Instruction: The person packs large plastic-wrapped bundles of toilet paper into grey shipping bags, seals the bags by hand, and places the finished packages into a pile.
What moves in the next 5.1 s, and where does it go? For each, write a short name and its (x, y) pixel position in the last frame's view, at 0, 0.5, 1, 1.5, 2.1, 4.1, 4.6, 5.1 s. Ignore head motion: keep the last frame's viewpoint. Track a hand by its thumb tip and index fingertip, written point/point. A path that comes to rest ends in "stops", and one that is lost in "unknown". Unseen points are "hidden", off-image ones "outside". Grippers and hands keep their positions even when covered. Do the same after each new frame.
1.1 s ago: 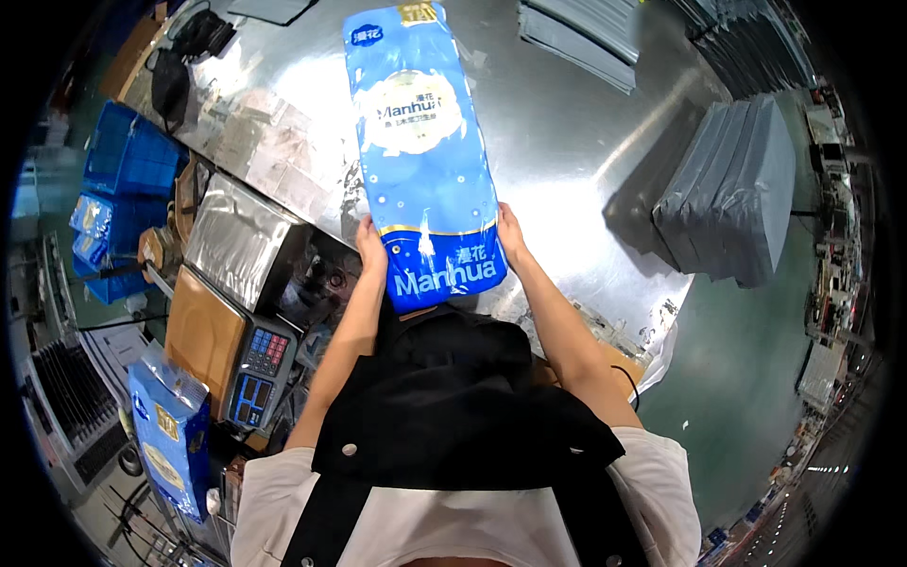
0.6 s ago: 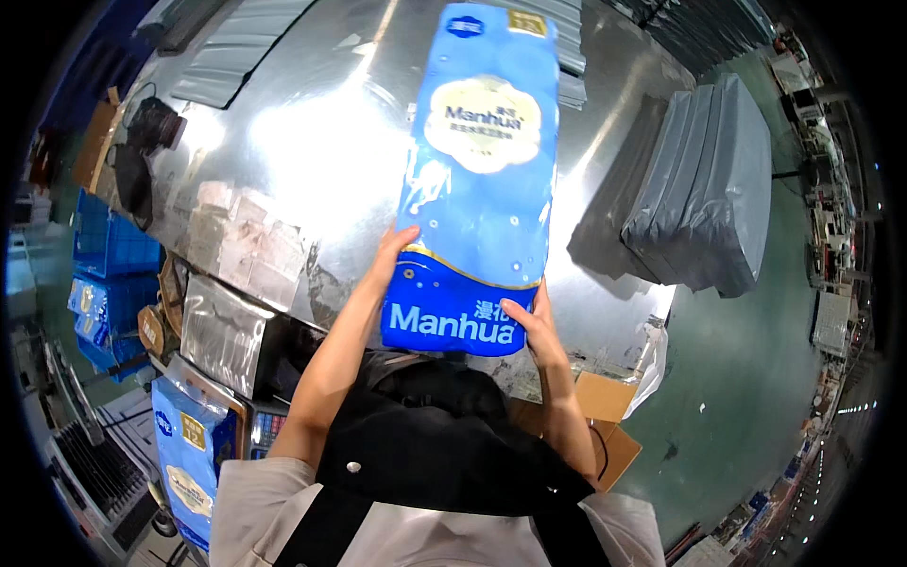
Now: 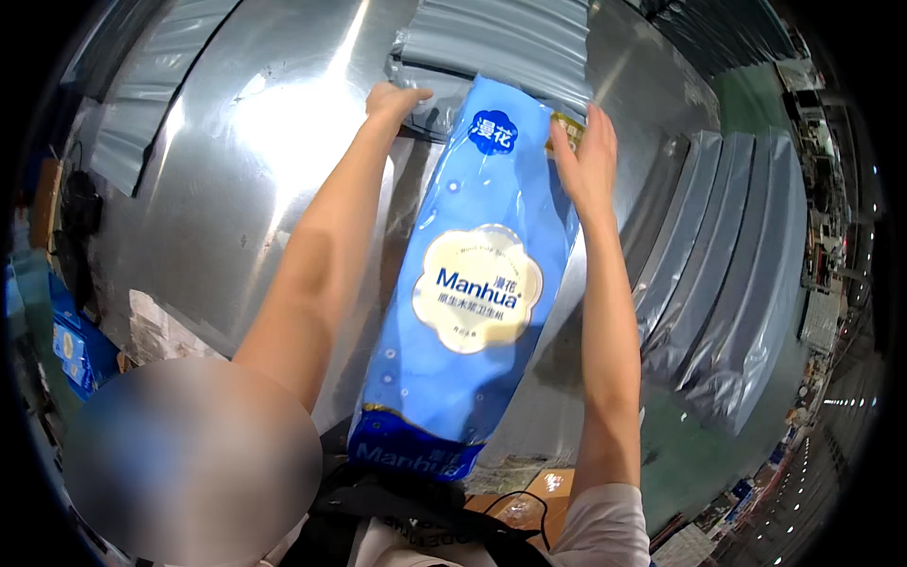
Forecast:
blue Manhua toilet paper bundle: (471, 283) (481, 339) (434, 386) (417, 368) (417, 368) hidden hidden hidden
grey plastic shipping bag: (496, 35) (456, 115) (460, 172) (467, 140) (456, 200) (402, 373) (396, 367) (411, 323)
left hand: (425, 97)/(400, 106) (384, 197)/(368, 190) (394, 213)/(410, 186) (423, 171)/(428, 165) (350, 274)/(348, 266) (281, 435)/(283, 424) (309, 434)/(319, 426) (328, 371)/(328, 362)
right hand: (555, 134)/(587, 117) (560, 165)/(582, 179) (488, 245)/(508, 252) (512, 177)/(530, 162) (505, 318)/(509, 314) (515, 515)/(518, 505) (454, 462)/(443, 452) (465, 379)/(460, 375)

